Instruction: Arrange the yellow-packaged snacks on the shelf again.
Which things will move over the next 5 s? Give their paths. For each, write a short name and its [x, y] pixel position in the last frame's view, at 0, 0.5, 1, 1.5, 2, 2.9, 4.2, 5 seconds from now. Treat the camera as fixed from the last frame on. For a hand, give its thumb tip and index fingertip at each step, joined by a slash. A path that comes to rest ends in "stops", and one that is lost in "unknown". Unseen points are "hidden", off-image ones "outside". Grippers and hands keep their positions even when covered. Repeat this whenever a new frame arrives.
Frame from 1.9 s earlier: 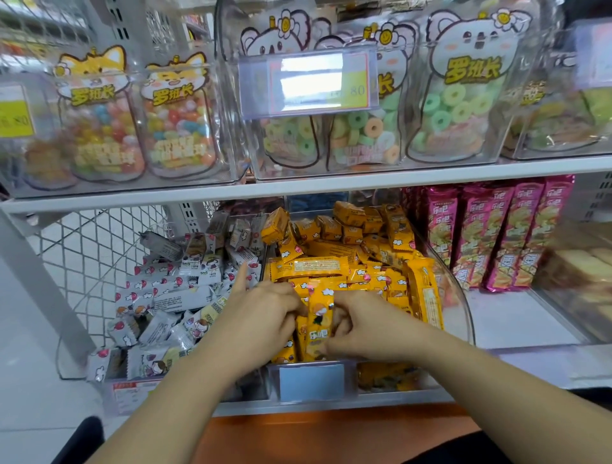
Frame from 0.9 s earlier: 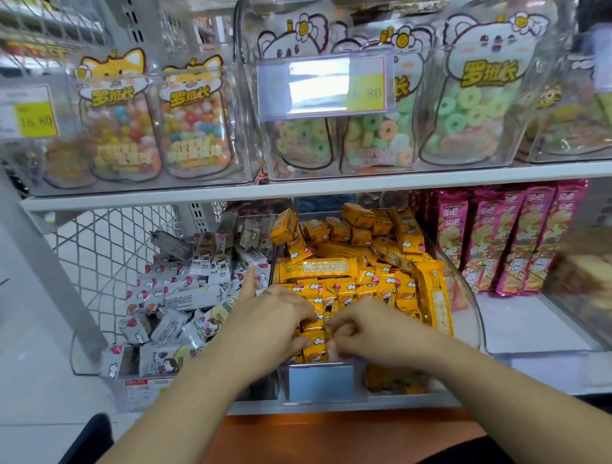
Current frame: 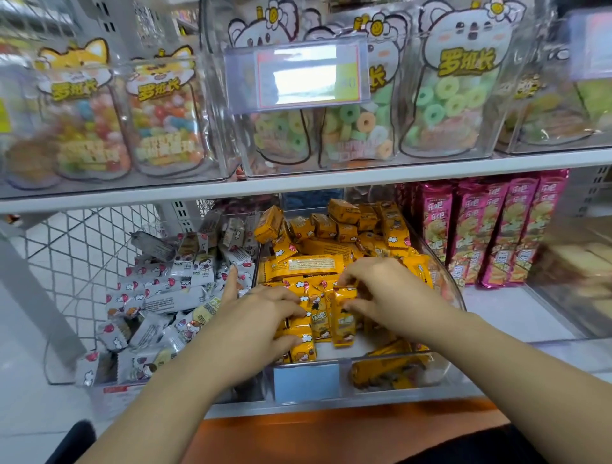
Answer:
yellow snack pack: [341, 316] [329, 338] [329, 338] [329, 338] [329, 338] [329, 338] [329, 338] hidden
yellow snack pack: [382, 363] [382, 363] [384, 360] [359, 342] [327, 321] [323, 316] [323, 316] hidden
yellow snack pack: [420, 271] [420, 271] [420, 271] [420, 271] [420, 271] [425, 299] [343, 293] [339, 326]
left hand: [307, 329]/[315, 301] [307, 326]/[315, 297] [321, 314]/[331, 291] [322, 317]/[330, 296] [344, 320]/[336, 293] [344, 316]/[337, 289] [336, 311]/[324, 289] [338, 312]/[345, 286]
right hand: [338, 301]/[333, 279] [329, 303]/[324, 287] [401, 343]/[391, 336] [351, 344]/[333, 330] [338, 303]/[334, 299] [405, 291]/[418, 249] [352, 329]/[366, 309] [345, 348]/[354, 332]

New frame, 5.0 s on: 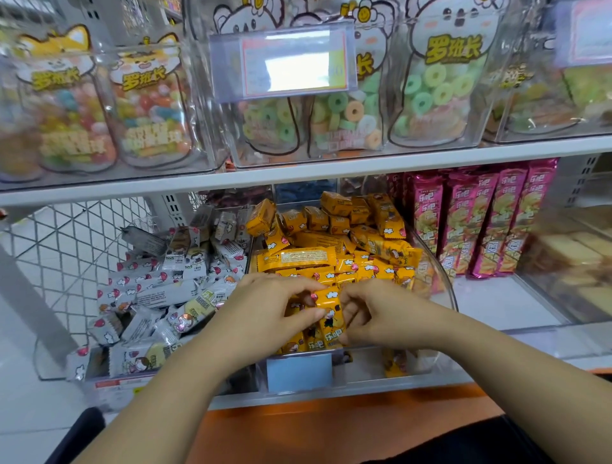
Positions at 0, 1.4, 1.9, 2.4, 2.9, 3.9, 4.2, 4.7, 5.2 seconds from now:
yellow snack pack: [330, 316] [317, 331] [315, 334] stops
yellow snack pack: [393, 363] [393, 363] [390, 343] [387, 327] [387, 306] [330, 273] [324, 284] [324, 285] [341, 300]
yellow snack pack: hidden hidden hidden [419, 334] [419, 334] [412, 329] [406, 323] [395, 313] [380, 308]
left hand: [330, 303]/[337, 277] [320, 296]/[323, 296] [306, 332]/[318, 287] [328, 320]/[341, 290] [331, 321]/[339, 302] [342, 280]/[344, 255] [338, 293]/[335, 261] [339, 291]/[338, 260] [342, 289]/[353, 260]
right hand: [337, 338]/[345, 322] [311, 335]/[323, 308] [311, 329]/[319, 317] [384, 294]/[366, 279] [384, 280]/[366, 272] [380, 307]/[390, 319] [372, 333]/[395, 338] [379, 326]/[368, 324] [365, 307]/[371, 274]

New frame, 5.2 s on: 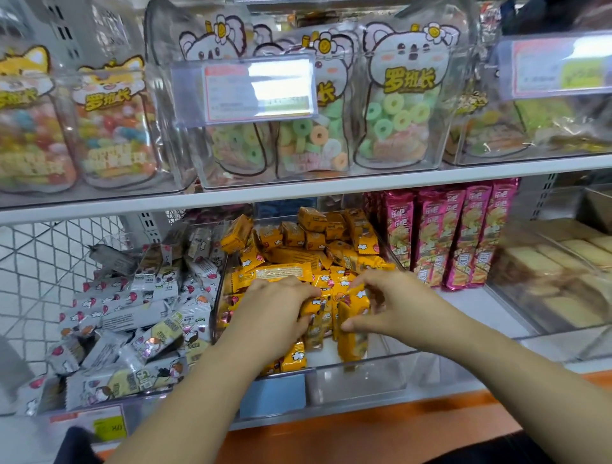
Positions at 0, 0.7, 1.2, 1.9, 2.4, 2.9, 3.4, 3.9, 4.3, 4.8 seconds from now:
yellow snack pack: [315, 318] [307, 330] hidden hidden hidden hidden hidden hidden hidden hidden
yellow snack pack: [352, 325] [316, 348] [316, 350] [316, 350] hidden hidden hidden hidden hidden hidden
yellow snack pack: [360, 258] [360, 258] [356, 261] [314, 287] [328, 337] [314, 349] stops
yellow snack pack: [362, 232] [362, 232] [362, 232] [362, 232] [362, 232] [362, 232] [362, 232] [359, 236] [362, 231] [366, 258]
yellow snack pack: [273, 276] [273, 276] [273, 276] [273, 276] [273, 276] [273, 276] [273, 276] [273, 276] [285, 270] [292, 261]
left hand: [317, 306]/[328, 276] [324, 318]/[333, 309] [318, 312]/[325, 301] [308, 266]/[302, 237] [333, 340]/[336, 325] [301, 358]/[308, 318] [300, 340]/[309, 298] [294, 299]/[303, 271] [285, 271]/[294, 240] [300, 269]/[303, 240]
right hand: [338, 325]/[344, 291] [313, 341]/[322, 313] [356, 265]/[372, 251] [340, 298]/[346, 279] [313, 360]/[320, 329] [313, 347]/[323, 339] [308, 347]/[339, 353] [356, 269]/[356, 233] [355, 264]/[351, 238] [366, 268]/[365, 235]

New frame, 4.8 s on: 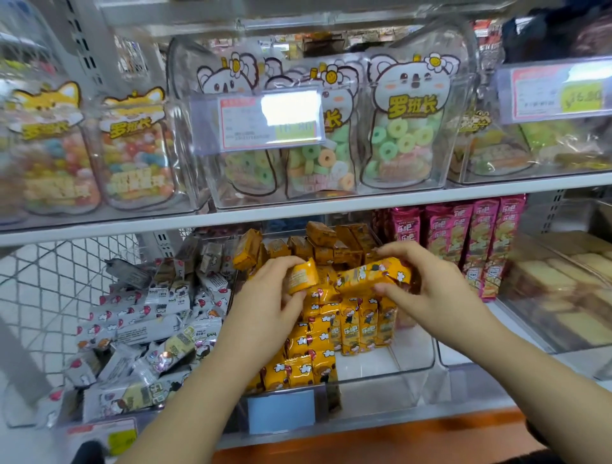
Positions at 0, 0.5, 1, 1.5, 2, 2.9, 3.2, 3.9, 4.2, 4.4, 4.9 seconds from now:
yellow snack pack: [373, 276] [371, 316] [337, 324] [341, 335] hidden hidden hidden hidden hidden hidden hidden
yellow snack pack: [301, 277] [290, 279] [288, 278] [317, 283] [348, 309] [340, 357] [347, 361] stops
yellow snack pack: [247, 249] [247, 249] [247, 249] [247, 249] [247, 249] [247, 249] [247, 249] [256, 246] [257, 246] [256, 247] [281, 264]
left hand: [308, 285]/[311, 256] [286, 279]/[289, 277] [279, 280]/[277, 272] [310, 291]/[302, 268] [363, 305]/[350, 260] [332, 366]/[321, 313] [312, 305]/[306, 278] [266, 274]/[287, 236] [266, 279]/[286, 235] [272, 276]/[286, 235] [269, 289]/[281, 262]
right hand: [374, 284]/[372, 251] [360, 313]/[354, 294] [330, 332]/[323, 295] [348, 294]/[344, 260] [345, 344]/[356, 321] [339, 348]/[343, 325] [341, 321]/[350, 302] [341, 288]/[342, 287] [340, 290]/[340, 287] [339, 290]/[338, 287] [338, 283]/[334, 275]

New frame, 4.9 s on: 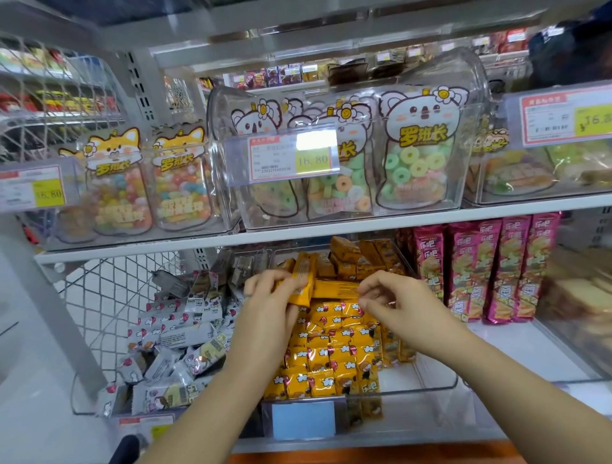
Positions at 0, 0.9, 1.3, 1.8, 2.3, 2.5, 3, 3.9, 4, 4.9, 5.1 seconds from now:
yellow snack pack: [303, 278] [335, 306] [357, 309] [342, 309] [361, 325] [386, 334] [366, 377] stops
yellow snack pack: [285, 271] [313, 295] [320, 335] [306, 335] [320, 327] [325, 325] [317, 333] [355, 300] [361, 304] [369, 319] [363, 321]
yellow snack pack: hidden hidden [311, 297] [312, 295] [312, 295] [314, 302] [309, 305] hidden hidden [313, 327] [314, 329]
left hand: [293, 302]/[304, 276] [323, 338]/[331, 310] [338, 343]/[337, 317] [348, 331]/[341, 302] [370, 330]/[361, 318] [333, 323]/[329, 293] [312, 350]/[310, 308] [331, 311]/[327, 294] [340, 326]/[337, 301] [314, 328]/[308, 291] [315, 327]/[314, 291]
right hand: [358, 298]/[353, 290] [343, 286]/[348, 275] [350, 294]/[374, 272] [361, 276]/[356, 287] [364, 340]/[354, 303] [378, 336]/[377, 303] [361, 378]/[375, 366] [387, 281]/[380, 270] [388, 280]/[378, 279] [375, 330]/[365, 291] [358, 331]/[351, 289]

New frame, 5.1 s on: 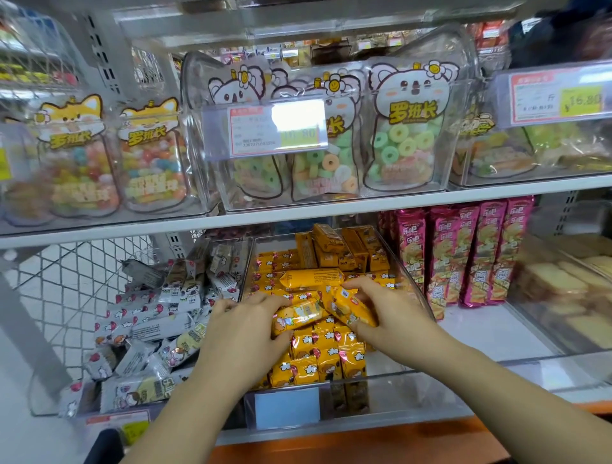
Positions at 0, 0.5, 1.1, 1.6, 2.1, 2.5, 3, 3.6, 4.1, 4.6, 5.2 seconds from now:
yellow snack pack: [348, 307] [366, 300] hidden hidden hidden hidden hidden hidden hidden hidden hidden
yellow snack pack: [298, 316] [310, 293] [356, 299] [378, 332] [376, 356] [372, 360] [385, 353] [385, 353] hidden hidden hidden
yellow snack pack: [312, 279] [312, 279] [312, 279] [312, 279] [312, 279] [312, 279] [321, 276] [384, 268] [410, 331] [379, 362] [380, 366]
left hand: [299, 314]/[298, 277] [304, 295]/[300, 259] [342, 301]/[340, 268] [386, 328]/[383, 293] [351, 356]/[354, 311] [353, 354]/[353, 316] [319, 279]/[314, 251] [372, 294]/[373, 272] [383, 323]/[388, 317] [362, 342]/[379, 320] [363, 340]/[369, 307]
right hand: [343, 317]/[336, 275] [361, 309]/[356, 277] [383, 306]/[373, 283] [374, 336]/[361, 293] [388, 369]/[382, 341] [380, 374]/[379, 346] [368, 321]/[367, 298] [375, 281]/[374, 235] [390, 328]/[377, 301] [369, 348]/[369, 340] [374, 349]/[375, 347]

